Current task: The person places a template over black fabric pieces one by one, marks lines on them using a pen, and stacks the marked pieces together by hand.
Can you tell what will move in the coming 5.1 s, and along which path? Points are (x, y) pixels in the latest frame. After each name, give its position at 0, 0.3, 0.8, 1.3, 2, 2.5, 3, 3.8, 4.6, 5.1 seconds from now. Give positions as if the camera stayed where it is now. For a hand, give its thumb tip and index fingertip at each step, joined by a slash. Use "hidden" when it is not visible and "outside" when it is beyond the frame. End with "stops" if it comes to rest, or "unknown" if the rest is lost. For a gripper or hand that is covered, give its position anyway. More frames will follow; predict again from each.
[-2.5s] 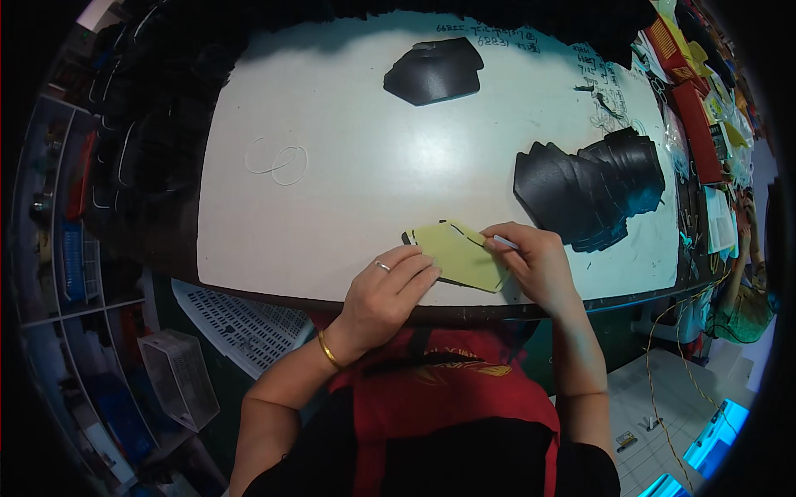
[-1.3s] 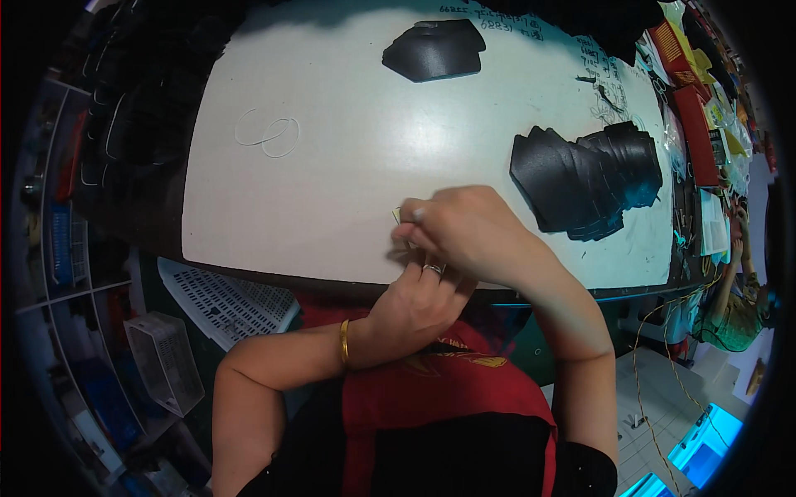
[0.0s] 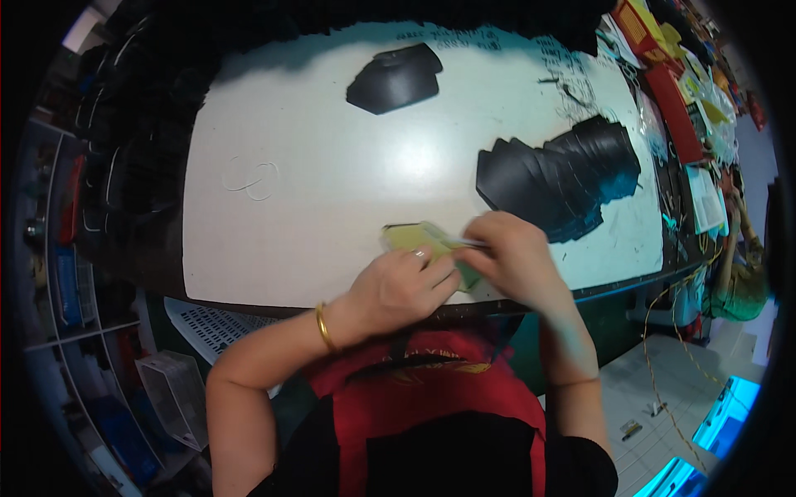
yellow template: (429, 246) (551, 177) (423, 260) (425, 258) (382, 248) (422, 257) (420, 258) (514, 180) (425, 257) (422, 256)
white marking pen: (470, 244) (588, 198) (466, 251) (477, 244) (410, 237) (475, 214) (480, 312) (556, 191) (465, 234) (472, 218)
black fabric piece: (404, 227) (498, 178) (498, 178) (498, 178) (498, 178) (498, 178) (498, 178) hidden hidden hidden
black fabric piece: (392, 84) (413, 117) (428, 287) (435, 286) hidden hidden hidden (489, 174) stops
black fabric piece: hidden (393, 77) (393, 77) (393, 77) (393, 77) (393, 77) (393, 77) (419, 93) (421, 286) (431, 283)
left hand: (427, 265)/(440, 250) (396, 162)/(396, 144) (400, 291)/(403, 280) (395, 292)/(414, 269) (435, 318)/(444, 285) (439, 308)/(450, 280) (431, 305)/(441, 282) (402, 108)/(401, 79) (400, 294)/(404, 280) (389, 294)/(407, 270)
right hand: (468, 239)/(476, 227) (571, 190)/(572, 187) (448, 245)/(450, 239) (461, 253)/(464, 230) (383, 248)/(407, 241) (428, 224)/(434, 219) (460, 277)/(478, 280) (541, 193)/(546, 192) (455, 236)/(449, 230) (457, 242)/(456, 222)

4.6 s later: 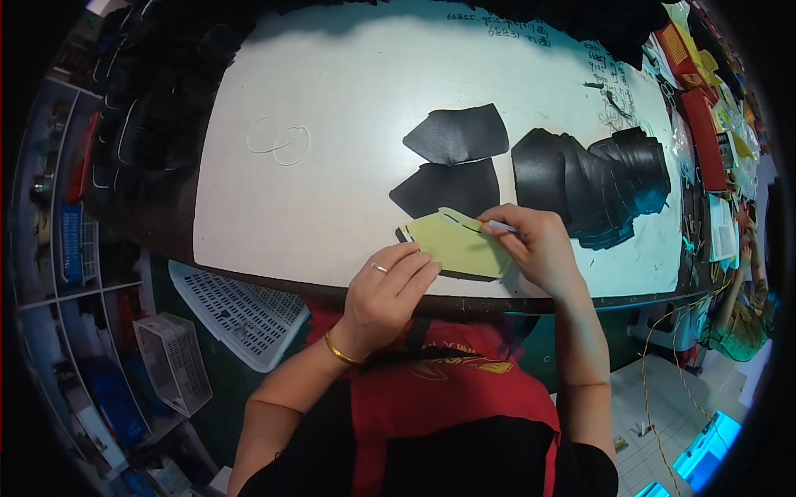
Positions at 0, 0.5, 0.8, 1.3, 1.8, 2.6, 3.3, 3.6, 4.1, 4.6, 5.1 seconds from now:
yellow template: (458, 245) (454, 244) (453, 245) (450, 244) (446, 242) (458, 240) (456, 258) (455, 258) (455, 259) (428, 249) (454, 259)
white marking pen: (500, 226) (509, 211) (532, 212) (392, 235) (507, 227) (502, 250) (503, 259) (492, 259) (521, 245) (422, 222) (556, 258)
black fabric piece: (454, 275) (465, 273) hidden hidden hidden hidden (550, 180) stops
black fabric piece: (448, 188) (448, 188) (448, 188) (448, 188) (448, 188) (448, 188) (454, 285) (461, 287) hidden hidden hidden
left hand: (427, 281)/(434, 266) (416, 280)/(438, 257) (426, 289)/(452, 260) (454, 312)/(472, 274) (459, 298)/(472, 266) (445, 281)/(462, 263) (420, 284)/(430, 272) (415, 283)/(434, 264) (425, 299)/(454, 274) (445, 316)/(463, 287) (444, 311)/(462, 290)
right hand: (490, 227)/(484, 220) (490, 234)/(492, 213) (516, 218)/(523, 214) (392, 240)/(403, 227) (482, 224)/(495, 222) (505, 238)/(512, 230) (491, 255)/(486, 246) (488, 255)/(486, 243) (510, 249)/(515, 239) (408, 214)/(420, 207) (513, 250)/(527, 259)

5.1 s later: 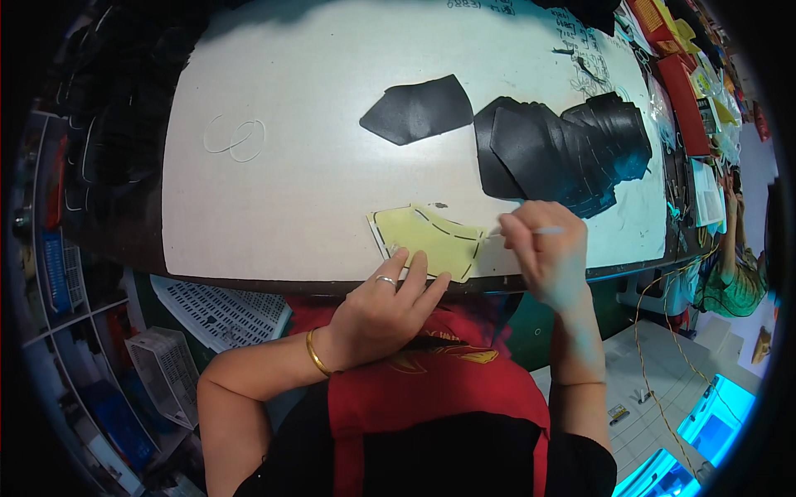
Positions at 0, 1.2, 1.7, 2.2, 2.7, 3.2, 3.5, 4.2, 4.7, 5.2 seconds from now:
yellow template: (427, 240) (437, 217) (413, 226) (419, 227) (387, 218) (419, 225) (416, 223) (563, 148) (644, 226) (644, 226)
white marking pen: (535, 231) (496, 218) (452, 229) (509, 207) (388, 205) (503, 220) (480, 302) (571, 222) (603, 187) (527, 188)
black fabric piece: (418, 109) (405, 237) (424, 260) hidden hidden hidden hidden (508, 143) hidden hidden
stack of black fabric pieces: (566, 152) (566, 152) (566, 152) (566, 152) (566, 152) (566, 152) (566, 152) (566, 152) (561, 148) (599, 139)
left hand: (421, 295)/(438, 272) (388, 260)/(392, 249) (385, 253)/(396, 239) (392, 274)/(417, 243) (423, 285)/(439, 252) (421, 275)/(441, 253) (419, 269)/(441, 248) (455, 173)/(478, 164) (460, 144)/(503, 112) (480, 127)/(545, 121)
right hand: (487, 226)/(504, 234) (477, 205)/(474, 194) (447, 220)/(446, 204) (480, 199)/(486, 188) (359, 192)/(378, 183) (464, 211)/(485, 217) (455, 268)/(472, 270) (597, 165)/(596, 165) (601, 189)/(598, 176) (514, 191)/(531, 146)

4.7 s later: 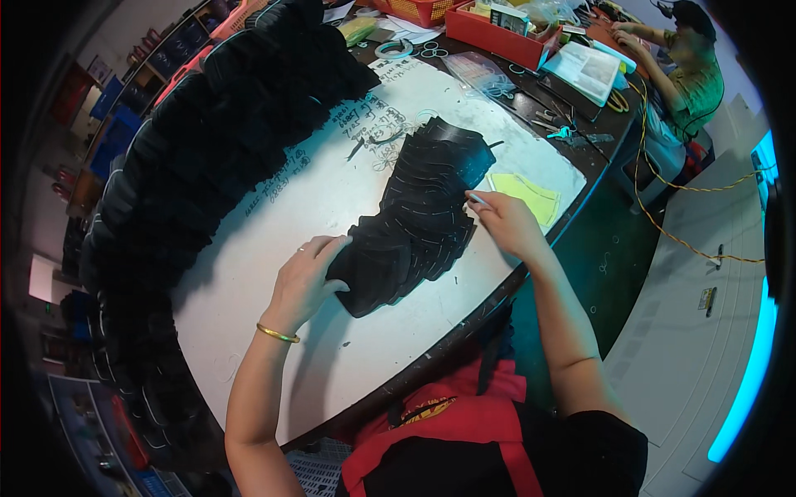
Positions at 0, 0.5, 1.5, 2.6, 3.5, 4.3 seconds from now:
white marking pen: (479, 201) (389, 290) hidden (395, 195) (362, 223) hidden
stack of black fabric pieces: (417, 217) (431, 181) (431, 181) (385, 197) (351, 254) (356, 283)
small stack of black fabric pieces: hidden (363, 288) (374, 301) (423, 266) hidden hidden
left hand: (344, 290)/(347, 248) (340, 274)/(362, 236) (360, 327)/(352, 269) (404, 294)/(404, 243) (356, 290)/(332, 244) (377, 310)/(311, 227)
right hand: (476, 207)/(470, 197) (382, 299)/(366, 262) (421, 175)/(406, 171) (404, 226)/(408, 177) (343, 269)/(378, 235) (397, 250)/(379, 233)

